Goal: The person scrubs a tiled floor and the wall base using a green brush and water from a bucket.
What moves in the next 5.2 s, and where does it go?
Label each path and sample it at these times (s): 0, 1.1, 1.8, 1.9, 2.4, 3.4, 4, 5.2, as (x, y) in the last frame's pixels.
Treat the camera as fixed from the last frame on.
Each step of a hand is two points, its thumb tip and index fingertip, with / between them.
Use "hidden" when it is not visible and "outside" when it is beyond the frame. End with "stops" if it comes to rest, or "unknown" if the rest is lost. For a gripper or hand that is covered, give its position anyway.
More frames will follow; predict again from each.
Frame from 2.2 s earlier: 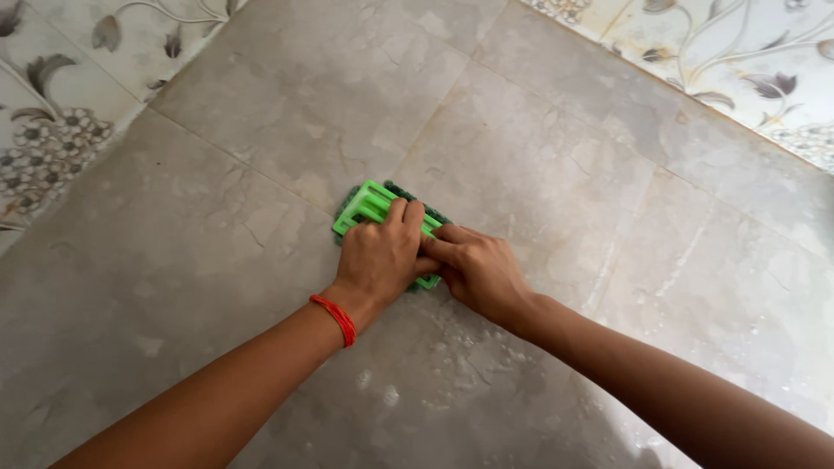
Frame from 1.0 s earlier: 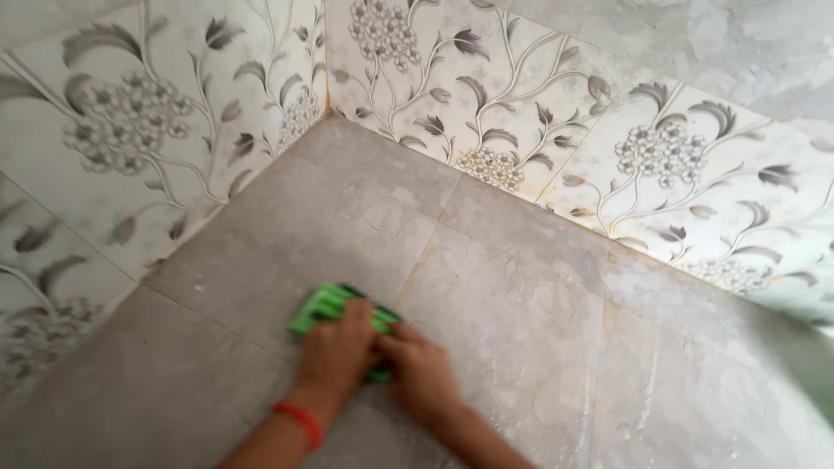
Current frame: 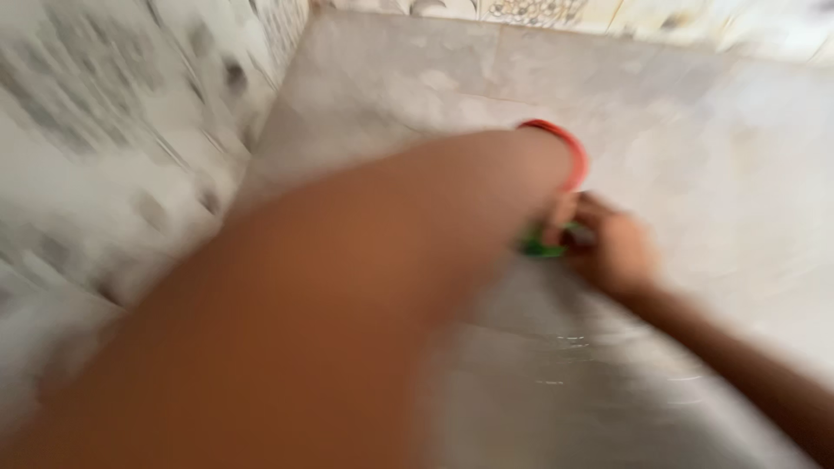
green scrub brush: (541, 232) (564, 58) (544, 209) (534, 223) (573, 87) (508, 179) (472, 247) (504, 113)
left hand: (476, 244)/(483, 186) (559, 87)/(572, 19) (507, 175)/(512, 167) (504, 192)/(509, 181) (541, 129)/(564, 86) (476, 205)/(502, 167) (461, 277)/(459, 233) (500, 165)/(498, 99)
right hand: (552, 229)/(543, 225) (612, 72)/(596, 33) (578, 190)/(558, 160) (571, 196)/(556, 168) (587, 127)/(597, 84) (526, 230)/(536, 163) (479, 295)/(494, 238) (503, 163)/(529, 101)

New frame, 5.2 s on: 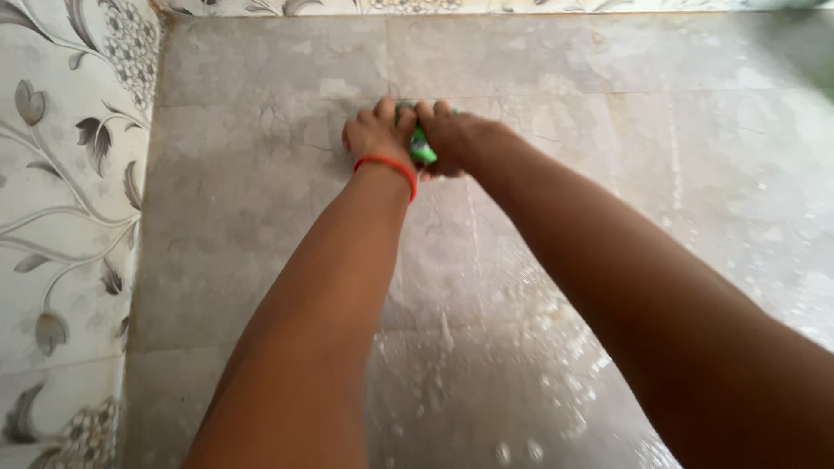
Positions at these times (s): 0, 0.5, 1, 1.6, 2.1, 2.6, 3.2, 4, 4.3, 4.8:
green scrub brush: (410, 134) (453, 202) (480, 60) (496, 78) (518, 276) (525, 209) (508, 78) (506, 36) (516, 127) (535, 290)
left hand: (424, 182)/(400, 120) (453, 237)/(445, 182) (482, 98)/(465, 31) (500, 116)/(484, 54) (512, 306)/(505, 266) (515, 242)/(513, 196) (495, 116)/(497, 59) (497, 74)/(495, 14) (508, 162)/(503, 113) (504, 315)/(516, 273)
right hand: (427, 182)/(429, 116) (473, 246)/(472, 186) (498, 97)/(491, 27) (513, 123)/(511, 57) (529, 308)/(534, 261) (531, 238)/(538, 198) (512, 100)/(516, 57) (510, 63)/(523, 20) (519, 151)/(531, 106) (557, 324)/(558, 280)

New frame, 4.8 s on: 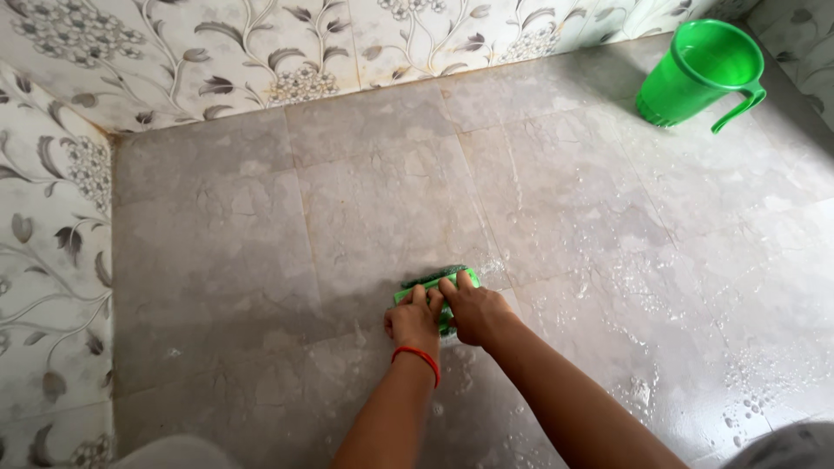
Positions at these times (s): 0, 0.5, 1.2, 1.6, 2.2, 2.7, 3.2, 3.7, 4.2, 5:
green scrub brush: (438, 301) (434, 261) (425, 202) (430, 168) (408, 188) (306, 321) (265, 179) (259, 180) (269, 333) (185, 192)
left hand: (420, 328)/(424, 291) (421, 280)/(423, 248) (413, 237)/(414, 195) (420, 204)/(425, 156) (410, 205)/(403, 182) (312, 347)/(295, 320) (268, 201)/(249, 169) (265, 207)/(239, 172) (273, 357)/(250, 329) (193, 212)/(167, 169)
right hand: (455, 325)/(450, 289) (444, 273)/(438, 247) (436, 215)/(433, 190) (445, 179)/(439, 153) (410, 204)/(415, 173) (321, 347)/(309, 300) (274, 195)/(270, 159) (266, 200)/(263, 164) (288, 351)/(270, 311) (203, 199)/(208, 162)

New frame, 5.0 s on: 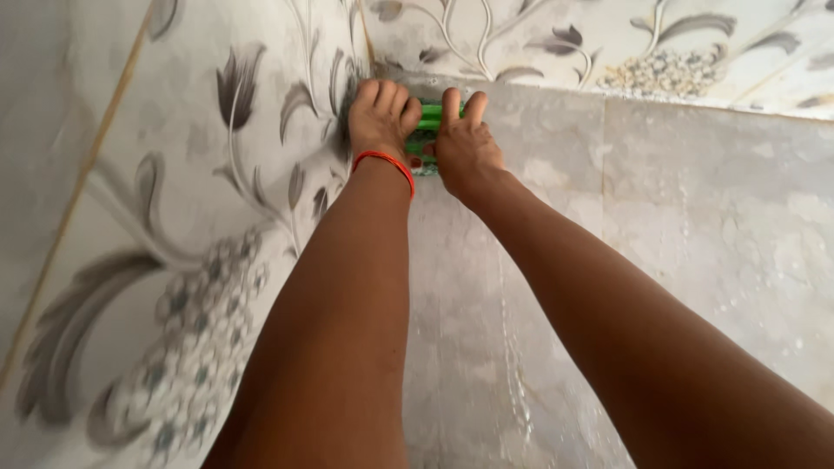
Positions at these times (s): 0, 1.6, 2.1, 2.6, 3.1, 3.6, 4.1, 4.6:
green scrub brush: (414, 134) (449, 124) (498, 179) (546, 369) (622, 153) (638, 149) (663, 373) (716, 215)
left hand: (411, 161)/(404, 97) (433, 150)/(433, 87) (485, 210)/(480, 158) (542, 390)/(538, 355) (626, 170)/(622, 135) (624, 181)/(645, 121) (661, 403)/(671, 355) (715, 237)/(723, 199)
right hand: (431, 152)/(458, 107) (461, 145)/(477, 86) (510, 203)/(524, 150) (563, 399)/(594, 353) (651, 186)/(674, 119) (647, 172)/(677, 135) (681, 405)/(712, 365) (736, 240)/(768, 205)

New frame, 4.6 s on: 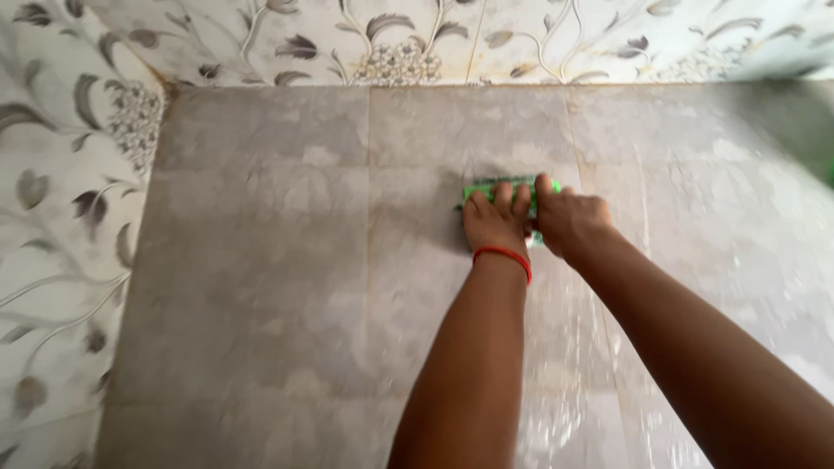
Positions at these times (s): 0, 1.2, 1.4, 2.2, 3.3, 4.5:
green scrub brush: (512, 210) (557, 326) (559, 339) (561, 164) (621, 260) (691, 297)
left hand: (515, 230)/(515, 196) (565, 355)/(562, 306) (565, 369)/(556, 331) (575, 180)/(575, 135) (635, 282)/(626, 243) (715, 336)/(702, 279)
right hand: (529, 229)/(548, 195) (578, 344)/(593, 302) (593, 361)/(597, 323) (584, 175)/(601, 139) (647, 277)/(665, 237) (716, 317)/(732, 278)

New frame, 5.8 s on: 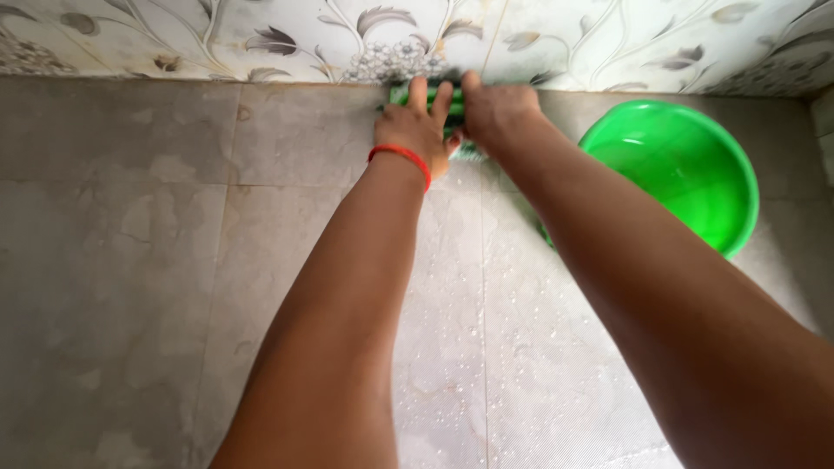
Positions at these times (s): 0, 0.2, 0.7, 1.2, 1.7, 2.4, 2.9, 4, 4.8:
green scrub brush: (440, 117) (436, 156) (467, 372) (493, 409) (477, 261) (449, 108) (477, 171) (528, 139) (555, 307)
green plastic mug with handle: (658, 180) (658, 180) (658, 180) (642, 173) (316, 131) (210, 183) stops
left hand: (453, 141)/(442, 86) (450, 185)/(444, 126) (473, 416)/(472, 352) (490, 449)/(497, 387) (482, 296)/(498, 230) (465, 142)/(467, 71) (481, 206)/(484, 140) (528, 169)/(539, 107) (562, 343)/(563, 279)
right hand: (461, 140)/(478, 98) (464, 181)/(481, 138) (491, 396)/(506, 347) (685, 155)/(728, 145) (403, 144)/(399, 68) (492, 130)/(483, 77) (511, 169)/(498, 145) (585, 138)/(557, 119) (599, 314)/(588, 287)

